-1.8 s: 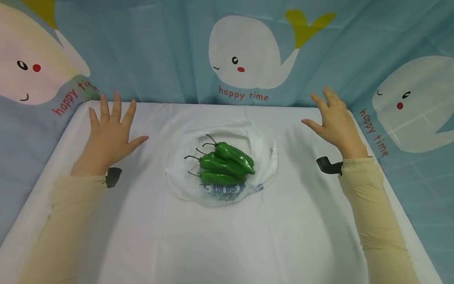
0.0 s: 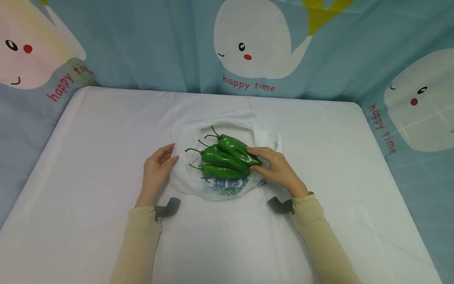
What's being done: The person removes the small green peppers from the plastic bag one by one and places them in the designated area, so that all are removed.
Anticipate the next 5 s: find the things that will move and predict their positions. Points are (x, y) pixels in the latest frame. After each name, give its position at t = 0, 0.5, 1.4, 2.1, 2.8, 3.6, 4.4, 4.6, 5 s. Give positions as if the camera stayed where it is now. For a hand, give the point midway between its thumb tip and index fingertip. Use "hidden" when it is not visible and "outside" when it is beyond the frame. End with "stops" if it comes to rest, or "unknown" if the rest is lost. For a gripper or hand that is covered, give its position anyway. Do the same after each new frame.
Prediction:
slim green pepper: (238, 148) (238, 147) (249, 135) (277, 123) (290, 124) (284, 131) (281, 129) (281, 127) (278, 124)
left hand: (170, 151) (170, 154) (166, 153) (159, 152) stops
right hand: (245, 162) (246, 158) (260, 148) (285, 135) (294, 134) (287, 141) (285, 142) (285, 141) (281, 137)

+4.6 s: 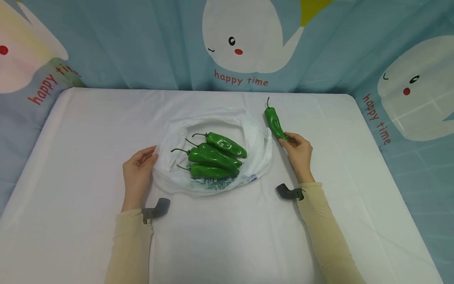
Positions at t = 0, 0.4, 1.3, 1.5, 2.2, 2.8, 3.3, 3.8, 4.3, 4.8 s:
right hand: (279, 136) (274, 133) (276, 133) (277, 132) (273, 127) (252, 137) (233, 152) (224, 160) (222, 163) (222, 164)

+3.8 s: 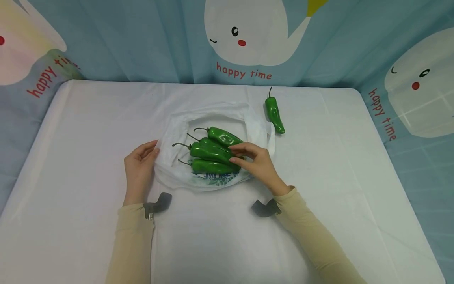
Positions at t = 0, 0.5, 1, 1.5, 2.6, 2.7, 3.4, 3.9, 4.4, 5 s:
long green pepper with curved stem: (211, 153) (211, 153) (212, 153) (212, 154) (222, 139) (223, 138) (236, 127) (247, 121) (264, 113) (295, 109)
right hand: (226, 156) (224, 159) (223, 160) (225, 158) (236, 146) (237, 145) (251, 134) (263, 128) (280, 121) (307, 118)

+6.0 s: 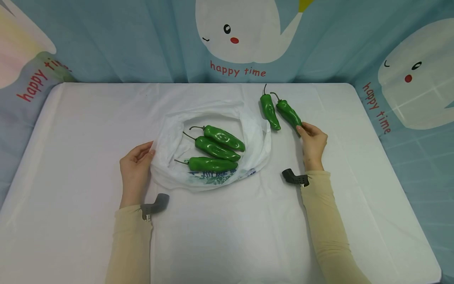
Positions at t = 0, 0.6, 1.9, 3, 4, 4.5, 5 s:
long green pepper with curved stem: (289, 114) (283, 110) (277, 108) stops
right hand: (297, 124) (288, 122) (286, 118) (276, 113) (236, 136) (223, 152) (220, 159)

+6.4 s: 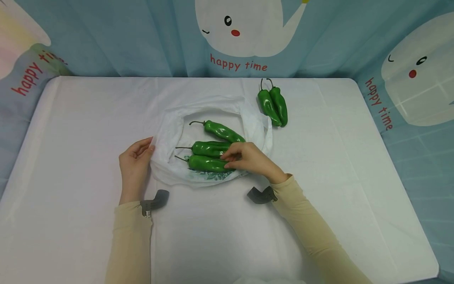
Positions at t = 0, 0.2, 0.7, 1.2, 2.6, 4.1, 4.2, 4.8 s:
plump green pepper: (211, 164) (210, 165) (209, 164) (209, 162) (232, 126) (255, 110) (256, 110) (268, 106)
right hand: (218, 165) (218, 168) (217, 168) (218, 164) (240, 133) (263, 118) (264, 118) (274, 113)

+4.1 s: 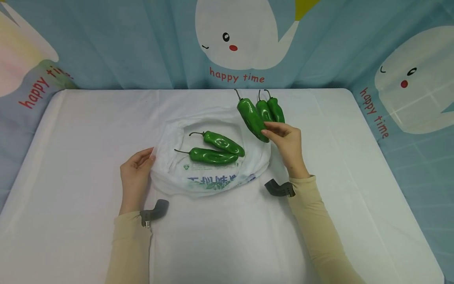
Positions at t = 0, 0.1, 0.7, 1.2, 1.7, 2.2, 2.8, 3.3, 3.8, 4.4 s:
plump green pepper: (253, 119) (254, 118) (266, 115) (276, 113) (284, 113) (290, 115) (292, 118) (288, 116) stops
right hand: (260, 127) (262, 126) (271, 122) (281, 121) (288, 119) (294, 120) (296, 123) (292, 119) stops

